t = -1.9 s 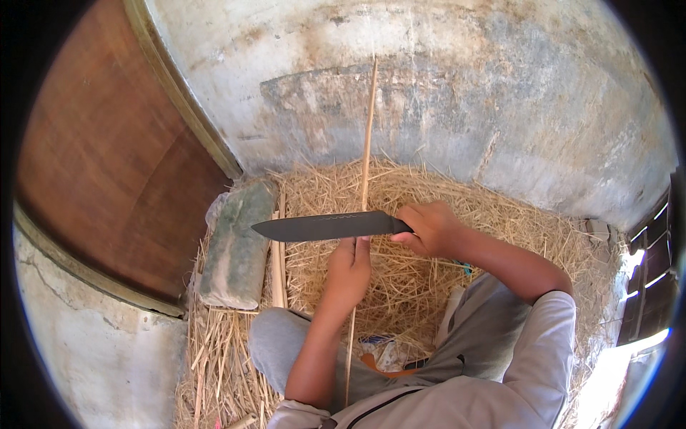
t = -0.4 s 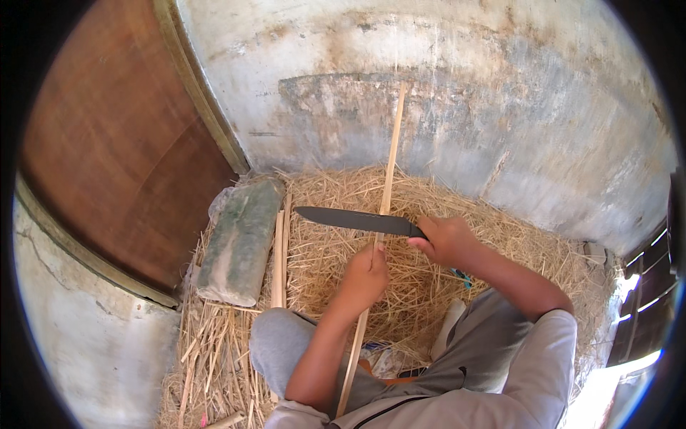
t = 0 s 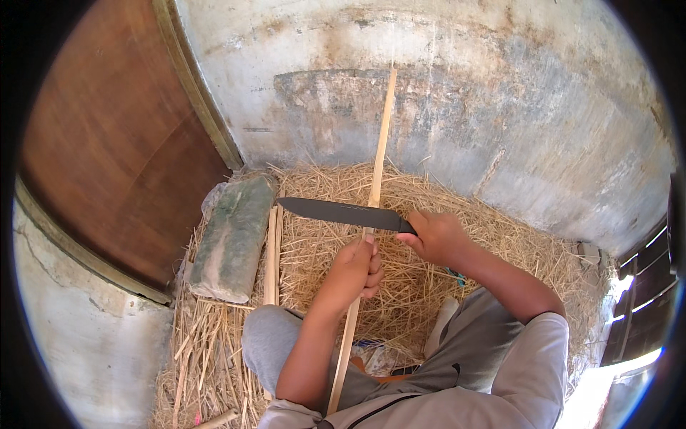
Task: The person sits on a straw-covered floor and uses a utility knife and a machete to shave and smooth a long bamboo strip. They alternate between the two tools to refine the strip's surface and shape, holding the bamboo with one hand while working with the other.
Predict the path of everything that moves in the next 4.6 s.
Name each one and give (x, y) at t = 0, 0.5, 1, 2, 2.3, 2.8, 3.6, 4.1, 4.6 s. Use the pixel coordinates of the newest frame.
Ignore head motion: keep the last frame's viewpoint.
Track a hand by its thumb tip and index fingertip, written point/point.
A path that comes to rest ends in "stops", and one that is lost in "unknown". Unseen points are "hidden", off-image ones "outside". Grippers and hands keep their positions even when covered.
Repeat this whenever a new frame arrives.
long bamboo strip: (369, 232) (377, 244) (376, 235) (368, 236) (374, 240) (367, 236) (367, 237) (363, 239) (374, 240)
black machete: (352, 216) (348, 231) (369, 197) (374, 197) (380, 181) (368, 207) (374, 194) (352, 229) (391, 168)
left hand: (373, 237)/(377, 256) (376, 249)/(382, 268) (376, 248)/(380, 267) (369, 256)/(367, 272) (376, 258)/(369, 270) (369, 252)/(364, 259) (370, 255)/(364, 258) (368, 255)/(362, 257) (374, 257)/(369, 264)
right hand: (398, 239)/(416, 224) (400, 230)/(420, 221) (406, 224)/(424, 216) (412, 215)/(429, 208) (411, 205)/(427, 205) (403, 230)/(419, 218) (404, 216)/(420, 216) (399, 235)/(410, 222) (409, 201)/(426, 202)

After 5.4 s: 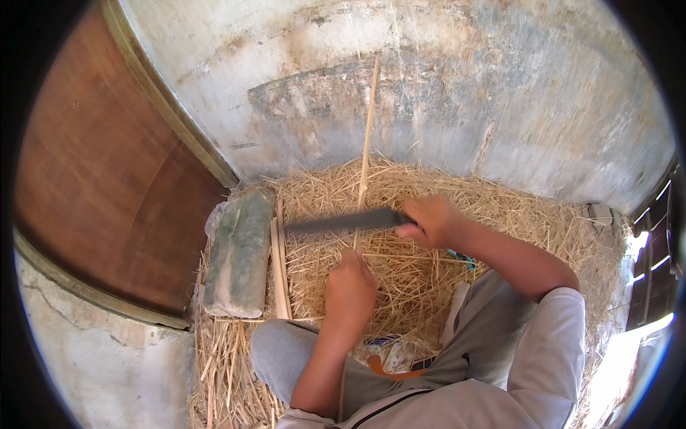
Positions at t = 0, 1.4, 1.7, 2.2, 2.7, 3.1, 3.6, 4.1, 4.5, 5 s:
long bamboo strip: (356, 236) (352, 236) (351, 241) (355, 243) (372, 245) (360, 237) (369, 239) (365, 241) (376, 256) (385, 226)
black machete: (354, 222) (348, 197) (341, 213) (351, 220) (389, 158) (383, 149) (370, 203) (368, 197) (484, 118) (413, 142)
left hand: (361, 255)/(358, 265) (355, 258)/(352, 268) (356, 255)/(352, 265) (361, 260)/(358, 273) (375, 256)/(371, 270) (363, 255)/(358, 262) (372, 257)/(365, 266) (368, 257)/(362, 267) (378, 270)/(371, 281) (383, 233)/(384, 253)
right hand: (393, 222)/(408, 212) (384, 219)/(399, 209) (376, 233)/(393, 219) (392, 212)/(409, 205) (409, 183)/(421, 191) (413, 196)/(418, 200) (400, 219)/(414, 211) (403, 198)/(418, 188) (488, 139)/(491, 159) (442, 178)/(448, 173)

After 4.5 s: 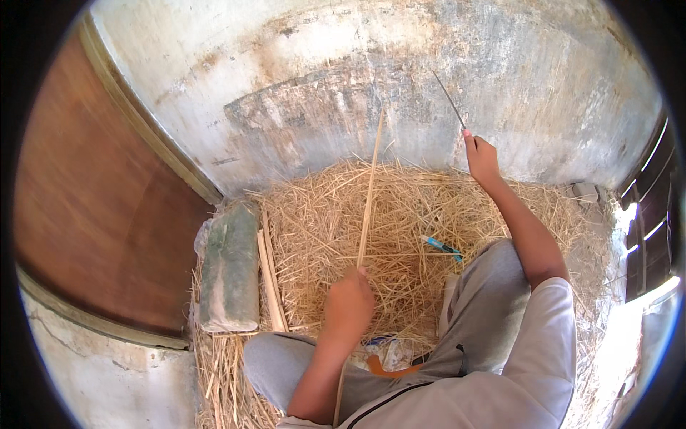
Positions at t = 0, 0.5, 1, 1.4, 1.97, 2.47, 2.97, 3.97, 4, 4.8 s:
long bamboo strip: (361, 255) (367, 225) (353, 226) (360, 229) (360, 232) (371, 218) (339, 213) (335, 205) (333, 210) (331, 220)
black machete: (454, 109) (379, 145) (448, 140) (392, 271) stops
blue utility knife: (442, 248) (442, 248) (442, 248) (442, 248) (442, 248) (436, 264) (417, 218) (354, 131) (348, 137) (326, 167)
left hand: (364, 268)/(359, 280) (365, 232)/(369, 252) (351, 236)/(365, 242) (357, 238)/(369, 246) (357, 241)/(368, 250) (366, 238)/(382, 243) (341, 232)/(352, 222) (344, 213)/(343, 215) (343, 214)/(342, 215) (340, 223)/(343, 237)
right hand: (463, 131)/(469, 150) (417, 172)/(424, 167) (450, 144)/(447, 165) (432, 220)/(451, 223) (443, 251)/(445, 246) (435, 272)/(439, 267) (418, 225)/(421, 224) (357, 177)/(374, 183) (355, 180)/(371, 186) (344, 218)/(359, 210)

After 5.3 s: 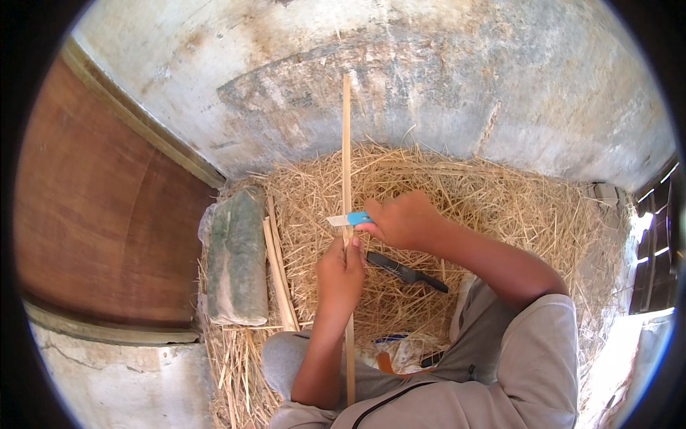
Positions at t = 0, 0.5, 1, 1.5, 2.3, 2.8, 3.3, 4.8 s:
long bamboo strip: (347, 234) (367, 240) (401, 257) (372, 241) (361, 237) (369, 241) (376, 246) (349, 229)
blue utility knife: (358, 219) (381, 162) (470, 95) (426, 134) (372, 195) (390, 170) (411, 140) (405, 147)
left hand: (356, 239)/(360, 252) (377, 250)/(380, 262) (396, 284)/(392, 295) (372, 265)/(379, 273) (364, 251)/(371, 261) (372, 257)/(377, 269) (380, 261)/(380, 276) (350, 239)/(356, 250)
right hand: (361, 229)/(382, 216) (384, 167)/(406, 163) (463, 100)/(475, 116) (420, 137)/(434, 148) (375, 202)/(392, 197) (392, 173)/(410, 172) (409, 146)/(425, 146) (403, 155)/(417, 163)

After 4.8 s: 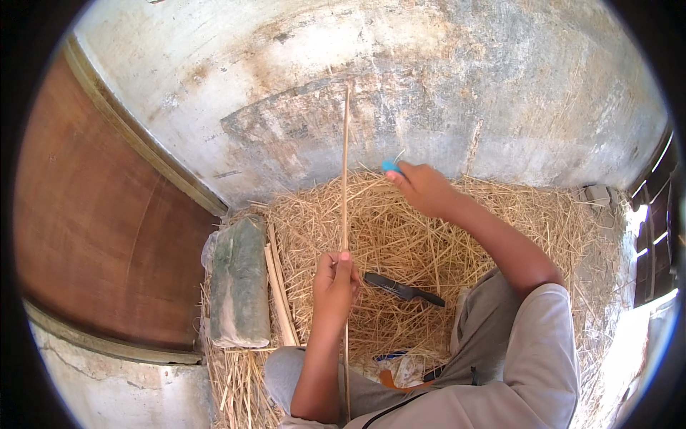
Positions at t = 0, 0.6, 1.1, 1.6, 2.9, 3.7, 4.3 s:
long bamboo strip: (344, 245) (353, 248) (368, 257) (359, 261) (346, 257) (353, 264) (367, 277)
blue utility knife: (390, 167) (366, 200) (390, 154) (445, 135) (352, 215) (372, 177) (458, 139)
left hand: (345, 252)/(351, 264) (354, 258)/(359, 251) (368, 270)/(369, 262) (361, 276)/(366, 271) (354, 260)/(360, 271) (361, 271)/(359, 282) (374, 293)/(376, 304)
right hand: (390, 175)/(404, 183) (366, 212)/(382, 210) (387, 167)/(406, 174) (441, 135)/(446, 156) (355, 228)/(377, 221) (371, 186)/(391, 180) (457, 140)/(463, 158)

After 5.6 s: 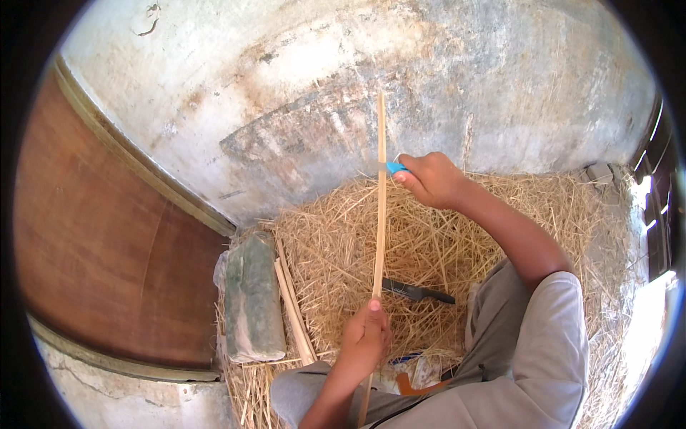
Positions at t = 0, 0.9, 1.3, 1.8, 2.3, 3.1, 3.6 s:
long bamboo strip: (379, 263) (386, 276) (364, 273) (375, 260) (361, 267) (308, 275) (330, 257)
black machete: (415, 293) (415, 293) (415, 293) (415, 293) (406, 293) (375, 198) (353, 213)
blue utility knife: (396, 168) (417, 130) (420, 167) (422, 208) (422, 242) stops
left hand: (375, 300)/(385, 327) (381, 296)/(388, 322) (362, 308)/(367, 328) (373, 269)/(385, 276) (363, 279)/(369, 282) (305, 276)/(316, 253) (330, 277)/(343, 251)
right hand: (397, 167)/(410, 172) (415, 133)/(430, 141) (479, 125)/(483, 144) (436, 257)/(441, 248) (422, 300)/(428, 296) (406, 210)/(417, 207) (386, 229)/(395, 226)

